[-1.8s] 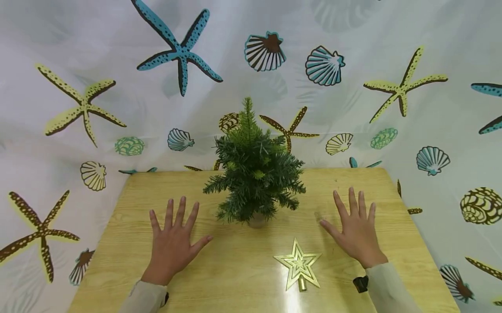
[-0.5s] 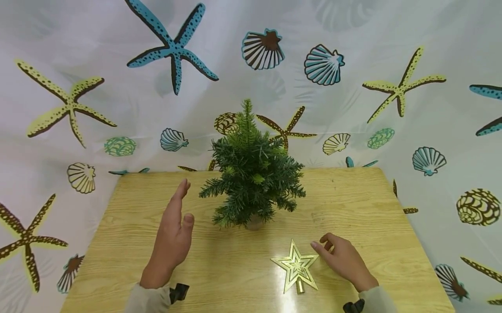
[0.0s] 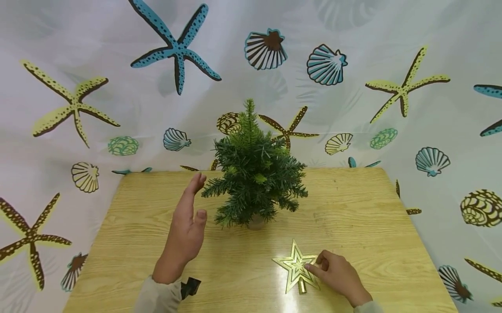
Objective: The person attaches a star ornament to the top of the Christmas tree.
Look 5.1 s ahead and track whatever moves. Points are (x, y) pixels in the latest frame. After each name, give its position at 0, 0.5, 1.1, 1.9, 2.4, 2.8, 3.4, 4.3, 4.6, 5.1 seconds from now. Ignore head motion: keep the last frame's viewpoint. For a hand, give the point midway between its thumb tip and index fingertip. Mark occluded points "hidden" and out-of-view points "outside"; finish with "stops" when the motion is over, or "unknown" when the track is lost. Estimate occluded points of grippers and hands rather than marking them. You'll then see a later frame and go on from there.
gold star tree topper: (297, 267) (297, 267) (297, 267) (297, 267) (300, 268) (299, 265) (303, 255) (330, 208) (342, 190) (343, 165)
left hand: (194, 185) (197, 174) (208, 156) (229, 137) (240, 132) (242, 137) stops
right hand: (291, 255) (289, 259) (287, 262) (289, 268) (296, 266) (295, 265) (297, 260) (310, 222) (317, 208) (321, 189)

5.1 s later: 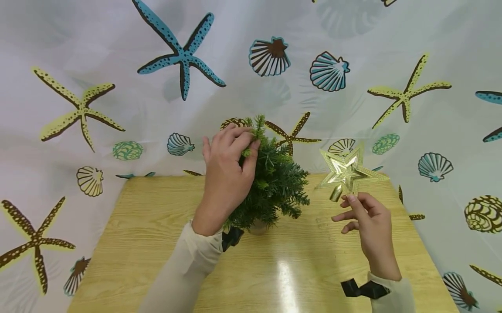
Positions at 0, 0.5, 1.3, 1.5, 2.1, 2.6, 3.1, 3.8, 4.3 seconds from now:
gold star tree topper: (346, 170) (349, 154) (336, 125) (327, 112) (304, 77) (278, 62) (267, 68) (264, 76) (264, 80)
right hand: (324, 194) (324, 179) (312, 158) (306, 147) (286, 122) (267, 112) (258, 114) (258, 118) (257, 123)

